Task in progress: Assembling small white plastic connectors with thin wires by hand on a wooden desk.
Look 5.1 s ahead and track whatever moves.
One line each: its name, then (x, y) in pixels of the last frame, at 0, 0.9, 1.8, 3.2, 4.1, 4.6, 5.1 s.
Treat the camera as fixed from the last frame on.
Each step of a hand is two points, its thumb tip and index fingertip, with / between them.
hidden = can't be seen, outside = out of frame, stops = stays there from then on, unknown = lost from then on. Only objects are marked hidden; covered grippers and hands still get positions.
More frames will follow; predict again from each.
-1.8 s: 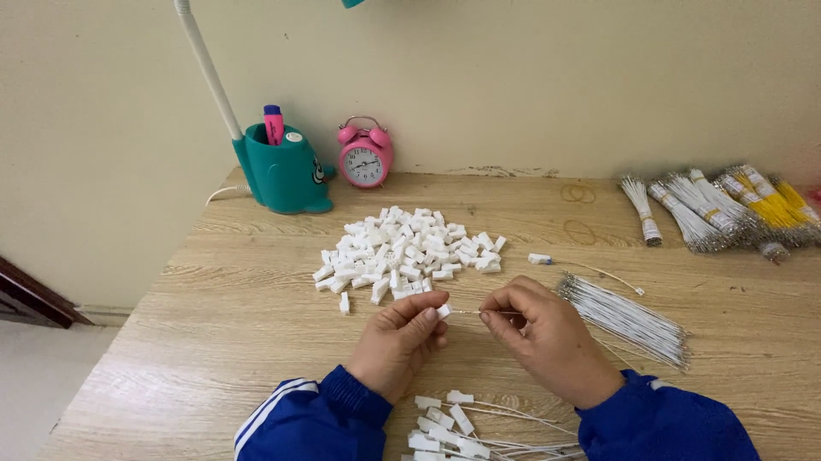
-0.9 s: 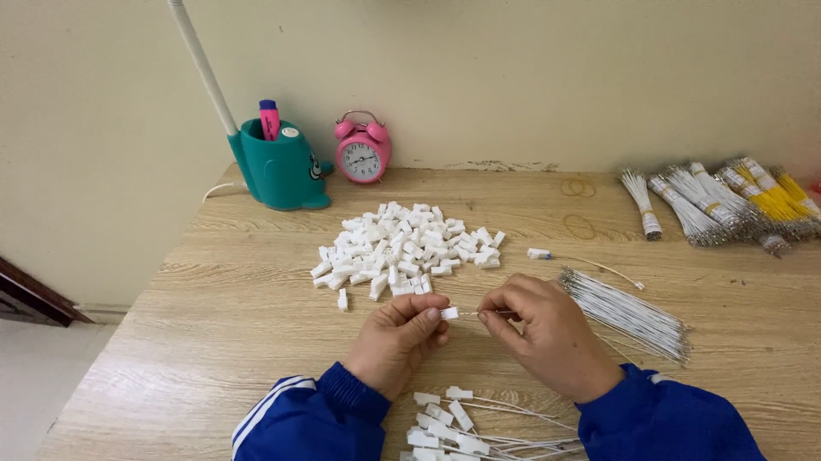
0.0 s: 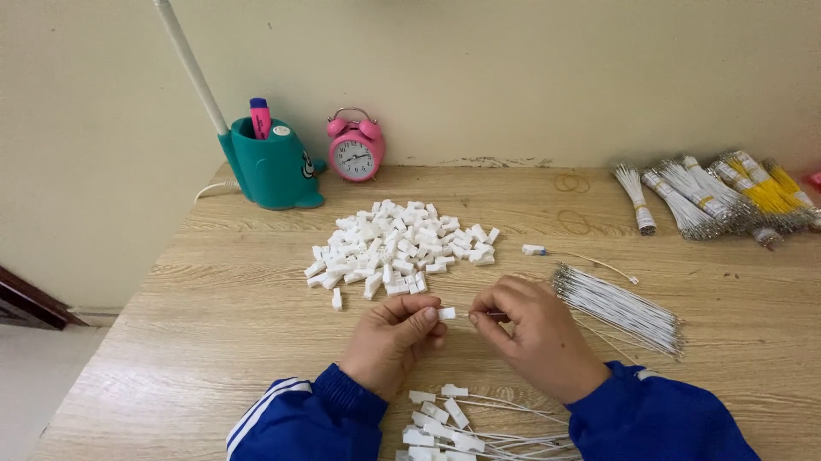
white plastic connector: (446, 312) (448, 317) (451, 319) (427, 380) stops
white plastic connector: (337, 298) (337, 298) (337, 298) (428, 312) (425, 306) (433, 307) (433, 307)
thin white wire: (495, 315) (494, 322) (497, 320) (503, 402) stops
thin white wire: hidden hidden hidden hidden (486, 295) (495, 305) (498, 306)
left hand: (434, 314)/(435, 305) (437, 313)/(444, 306) (418, 298)/(414, 287) (432, 325)/(437, 302) (430, 315)/(428, 301) stops
right hand: (473, 316)/(477, 322) (472, 324)/(478, 328) (476, 323)/(478, 327) (562, 306)/(572, 320) (484, 299)/(488, 305) (479, 314)/(478, 311) (476, 306)/(479, 313)

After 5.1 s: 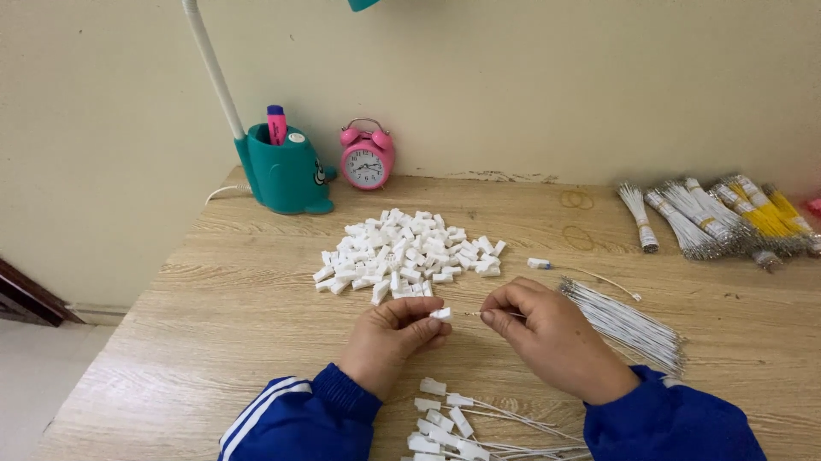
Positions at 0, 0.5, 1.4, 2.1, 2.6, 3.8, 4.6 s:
white plastic connector: (440, 314) (445, 317) (449, 321) (449, 322) (450, 327) (446, 343) (444, 379)
thin white wire: (505, 315) (507, 318) (505, 323) (498, 327) (493, 329) (491, 346) (510, 383)
left hand: (438, 323)/(438, 304) (444, 331)/(442, 309) (449, 335)/(448, 314) (448, 334)/(447, 312) (450, 335)/(449, 320) (446, 350)/(445, 333) (439, 288)/(443, 280)
right hand: (484, 314)/(486, 321) (482, 318)/(488, 325) (481, 326)/(487, 329) (474, 324)/(479, 335) (469, 327)/(473, 336) (463, 347)/(470, 355) (538, 307)/(538, 305)

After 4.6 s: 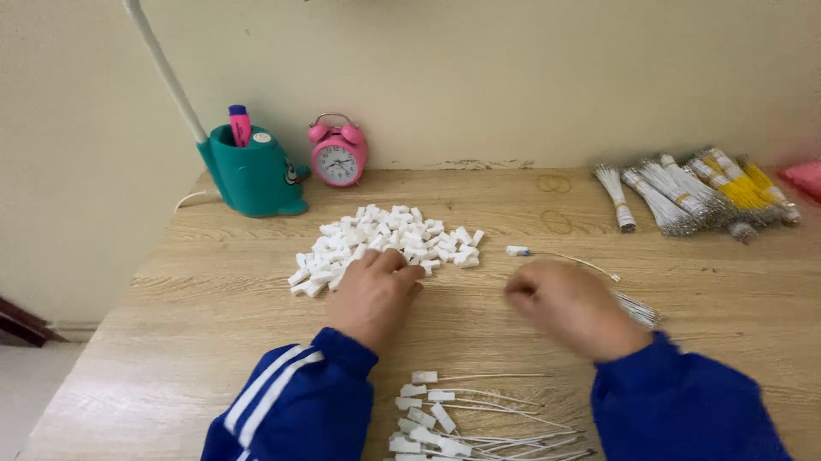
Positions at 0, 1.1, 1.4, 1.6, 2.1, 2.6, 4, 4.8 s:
thin white wire: hidden hidden hidden hidden hidden hidden (455, 302) (476, 309)
left hand: (414, 284)/(418, 275) (418, 290)/(425, 285) (418, 315)/(415, 307) (392, 304)/(395, 294) (409, 320)/(412, 302) (410, 320)/(413, 303) (406, 314)/(409, 296) (403, 314)/(412, 304)
right hand: (511, 297)/(513, 294) (544, 303)/(556, 311) (545, 306)/(552, 313) (547, 304)/(552, 312) (546, 305)/(550, 309) (549, 302)/(556, 308) (455, 307)/(453, 308) (454, 312)/(459, 320)

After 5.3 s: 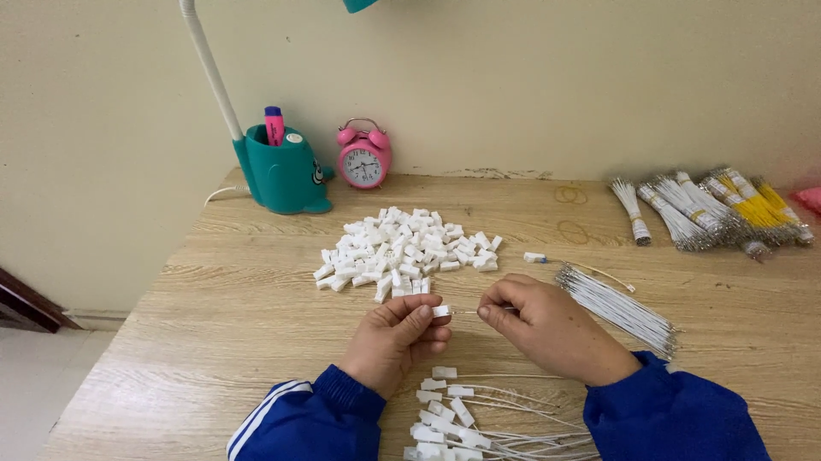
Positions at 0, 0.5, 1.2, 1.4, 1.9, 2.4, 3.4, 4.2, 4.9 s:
white plastic connector: (441, 311) (440, 310) (443, 313) (446, 316) (447, 315) (450, 316) (444, 336) (440, 369) (440, 369)
thin white wire: (503, 307) (504, 306) (502, 311) (502, 311) (496, 314) (494, 311) (489, 333) (508, 370) (508, 370)
left hand: (429, 312)/(437, 301) (429, 311)/(438, 302) (432, 314)/(437, 303) (435, 315)/(440, 306) (435, 314)/(439, 305) (439, 317)/(442, 309) (405, 296)/(413, 289) (400, 317)/(415, 296) (410, 322)/(427, 305)
right hand: (484, 312)/(488, 320) (485, 308)/(491, 319) (480, 317)/(485, 320) (481, 313)/(487, 320) (471, 319)/(476, 325) (474, 315)/(475, 323) (465, 336)/(469, 343) (482, 344)/(472, 345) (574, 296)/(587, 309)

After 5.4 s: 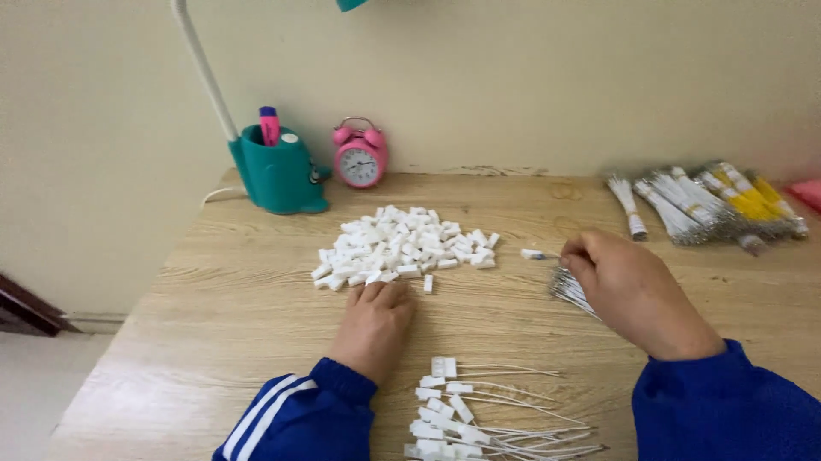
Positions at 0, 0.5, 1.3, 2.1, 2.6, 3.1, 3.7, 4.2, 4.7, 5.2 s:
white plastic connector: hidden hidden (437, 304) (443, 308) (447, 313) stops
thin white wire: (562, 261) (496, 293) (504, 304) (507, 304) (508, 305) (502, 308) (497, 306) (492, 310) stops
left hand: (407, 319)/(409, 313) (418, 302)/(428, 293) (435, 311)/(441, 294) (435, 318)/(443, 296) (439, 323)/(448, 302) (439, 321)/(448, 306) (437, 315)/(434, 296) (437, 317)/(432, 297) stops
right hand: (568, 256)/(568, 264) (495, 300)/(492, 302) (482, 306)/(485, 314) (491, 304)/(493, 314) (490, 307)/(497, 317) (484, 315)/(488, 319) (484, 309)/(485, 316) (475, 316)/(477, 322) (473, 315)/(474, 321) (470, 316)/(469, 322)

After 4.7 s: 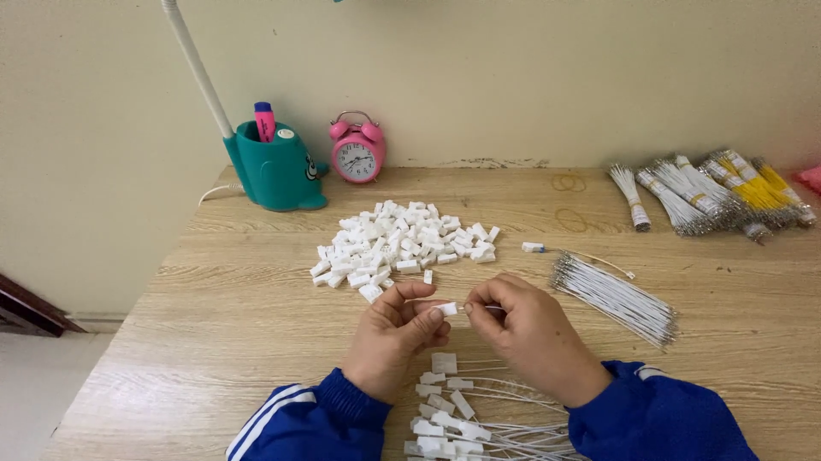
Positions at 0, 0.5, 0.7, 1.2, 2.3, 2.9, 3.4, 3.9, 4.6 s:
white plastic connector: (446, 309) (446, 309) (445, 307) (429, 352) hidden (439, 335) hidden hidden hidden
white plastic connector: (428, 277) (428, 277) (428, 277) (428, 277) (443, 298) (446, 299) (449, 299) (448, 300) (455, 309)
thin white wire: (490, 307) (487, 309) (487, 308) (462, 352) (493, 355) stops
thin white wire: hidden hidden hidden hidden (534, 272) (500, 302) (495, 300) (492, 301) (478, 309)
left hand: (439, 315)/(430, 294) (438, 313)/(428, 298) (434, 311)/(425, 288) (422, 293)/(423, 276) (448, 310)/(450, 290) (451, 311)/(453, 293) (453, 313)/(454, 290) (454, 313)/(454, 292) (463, 321)/(464, 302)
right hand: (472, 311)/(472, 317) (468, 311)/(467, 318) (466, 311)/(466, 317) (454, 354)/(452, 358) (536, 272)/(542, 275) (488, 304)/(487, 308) (486, 300)/(486, 308) (486, 301)/(488, 305) (480, 309)/(483, 317)

